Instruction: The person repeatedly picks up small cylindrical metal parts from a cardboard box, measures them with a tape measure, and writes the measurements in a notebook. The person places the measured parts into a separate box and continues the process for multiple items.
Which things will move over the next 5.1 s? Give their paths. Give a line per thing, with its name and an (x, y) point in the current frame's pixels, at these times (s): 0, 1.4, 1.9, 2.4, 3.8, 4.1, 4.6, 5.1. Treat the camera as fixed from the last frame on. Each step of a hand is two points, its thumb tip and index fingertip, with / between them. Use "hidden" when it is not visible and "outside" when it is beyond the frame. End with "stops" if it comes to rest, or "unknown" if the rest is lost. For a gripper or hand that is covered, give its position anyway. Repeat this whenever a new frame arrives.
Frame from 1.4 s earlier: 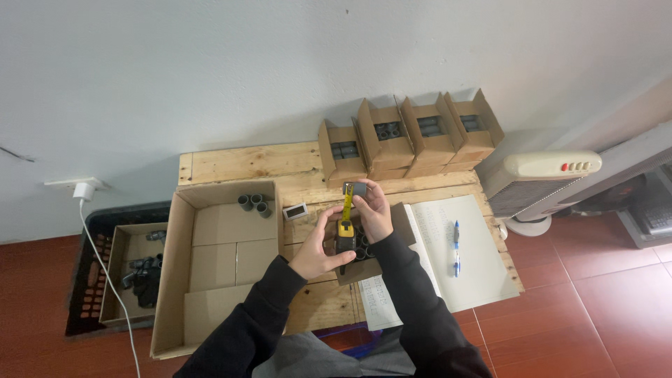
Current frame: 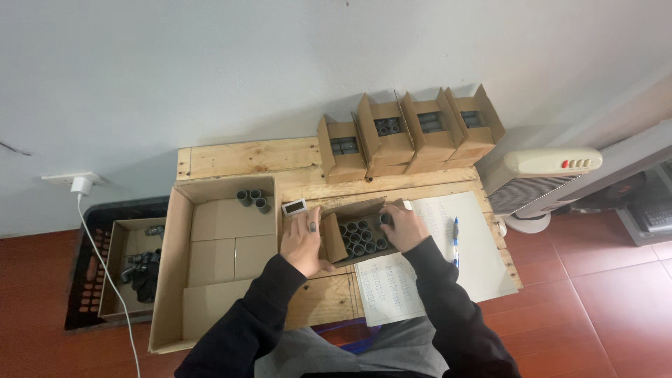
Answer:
small gray cylindrical part: (385, 218) (379, 235) (379, 235) (379, 235) (379, 235) (379, 235) (379, 235) hidden
small gray cylindrical part: (244, 197) (244, 197) (244, 197) (244, 197) (244, 197) (241, 197) (239, 199) (345, 218)
left hand: (333, 272)/(315, 208) (335, 266)/(334, 202) (335, 265)/(335, 202) (336, 265)/(334, 203) (312, 247)/(313, 192) (243, 204)/(243, 187) (236, 205)/(233, 201) (344, 233)/(342, 230)
right hand: (383, 229)/(381, 216) (465, 234)/(463, 217) (436, 238)/(441, 237) (440, 238)/(442, 240) (452, 227)/(441, 216) (425, 219)/(414, 210) (404, 231)/(393, 221) (348, 227)/(341, 206)

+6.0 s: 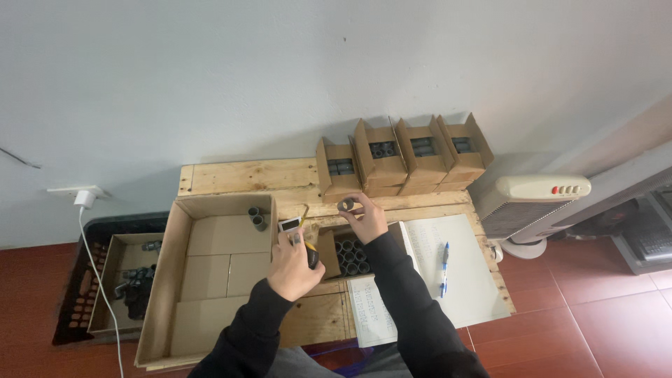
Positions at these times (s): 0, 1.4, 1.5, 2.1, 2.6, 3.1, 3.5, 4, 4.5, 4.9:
yellow and black tape measure: (310, 255) (335, 244) (335, 245) (336, 243) (335, 242) (335, 242) (335, 243) (334, 242) (334, 238) (337, 244)
left hand: (316, 265)/(300, 232) (345, 256)/(335, 218) (344, 257)/(336, 219) (344, 257)/(335, 219) (346, 256)/(336, 217) (346, 257)/(336, 217) (346, 257)/(336, 217) (345, 255)/(335, 216) (345, 254)/(333, 214) (348, 263)/(340, 220)
right hand: (340, 213)/(345, 196) (342, 209)/(343, 193) (342, 209)/(343, 192) (342, 210)/(343, 192) (341, 209)/(345, 189) (344, 204)/(343, 189) (343, 204)/(344, 189) (343, 205)/(344, 190) (350, 200)/(348, 185) (356, 195)/(346, 188)

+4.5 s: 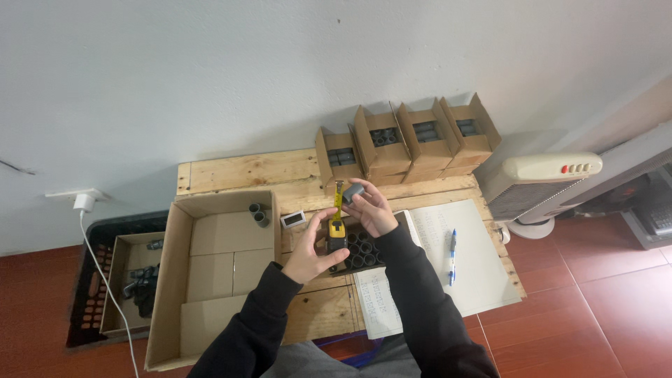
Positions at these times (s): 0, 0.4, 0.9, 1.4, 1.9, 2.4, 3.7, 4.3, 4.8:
yellow and black tape measure: (337, 236) (341, 242) (341, 242) (341, 241) (340, 238) (342, 241) (340, 239) (315, 261) hidden
small gray cylindrical part: (353, 192) (354, 192) (354, 192) (355, 191) (358, 189) (356, 193) (356, 191) (382, 197) (383, 225)
left hand: (349, 251)/(336, 210) (353, 260)/(343, 216) (352, 259)/(342, 214) (353, 259)/(342, 214) (351, 255)/(339, 213) (354, 256)/(342, 214) (352, 255)/(340, 214) (321, 272)/(309, 258) (331, 289)/(308, 255)
right hand: (353, 194)/(350, 179) (359, 189)/(348, 181) (360, 190)/(350, 182) (361, 191)/(350, 182) (353, 194)/(357, 179) (348, 201)/(356, 183) (350, 199)/(356, 181) (389, 202)/(389, 184) (378, 233)/(381, 221)

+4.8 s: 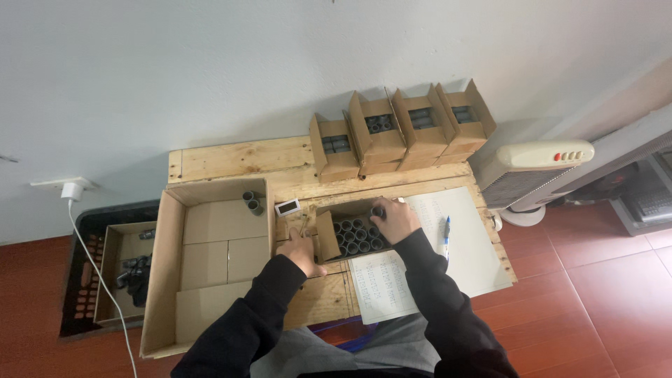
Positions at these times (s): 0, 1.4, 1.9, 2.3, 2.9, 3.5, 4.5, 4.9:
blue and white pen: (446, 239) (456, 239) (462, 240) (458, 240) (448, 244) stops
left hand: (326, 275)/(303, 242) (327, 266)/(314, 211) (327, 265)/(315, 210) (326, 264)/(314, 211) (326, 264)/(315, 211) (324, 266)/(312, 211) (234, 209)/(242, 194) (233, 204)/(231, 198)
right hand: (373, 220)/(375, 208) (458, 242)/(449, 223) (443, 230)/(439, 236) (441, 232)/(440, 240) (456, 233)/(448, 227) (462, 234)/(451, 224) (386, 220)/(374, 212) (375, 217)/(364, 210)

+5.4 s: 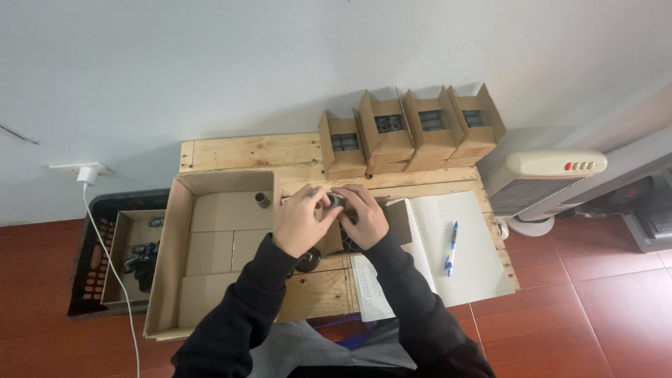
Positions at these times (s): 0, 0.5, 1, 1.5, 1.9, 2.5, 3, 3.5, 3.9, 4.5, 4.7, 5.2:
yellow and black tape measure: (307, 259) (311, 255) (311, 250) (326, 222) (338, 229) (337, 231) (338, 231) (338, 232) (340, 229) stops
small gray cylindrical part: (335, 201) (362, 175) (355, 183) (352, 187) (357, 184) (357, 184) (357, 185) (357, 185) (358, 181) stops
left hand: (339, 211)/(325, 207) (307, 250)/(307, 230) (320, 262)/(306, 233) (334, 244)/(333, 203) (341, 247)/(343, 211) (342, 249)/(344, 214) (342, 249)/(344, 215) (341, 249)/(344, 216) (344, 249)/(344, 210) (347, 248)/(340, 196) (350, 250)/(343, 203) (350, 252)/(343, 205)
right hand: (336, 210)/(333, 189) (353, 181)/(360, 168) (346, 190)/(351, 173) (346, 195)/(350, 178) (351, 194)/(354, 176) (354, 196)/(354, 176) (354, 196)/(353, 176) (354, 196)/(354, 177) (352, 191)/(357, 175) (355, 186)/(354, 178) stops

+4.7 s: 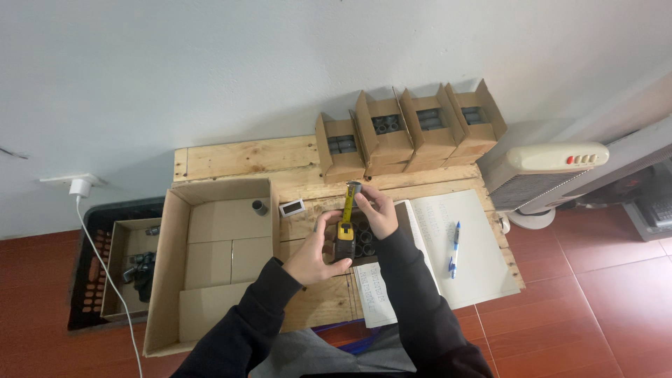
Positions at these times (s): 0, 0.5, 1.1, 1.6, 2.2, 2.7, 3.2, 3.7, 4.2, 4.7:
right hand: (353, 193)/(351, 183) (353, 191)/(351, 182) (353, 192)/(351, 183) (351, 191)/(350, 183) (365, 185)/(349, 177) (366, 188)/(350, 178) (367, 188)/(350, 179) (367, 188)/(351, 179) (357, 194)/(366, 171) (354, 196)/(363, 172)

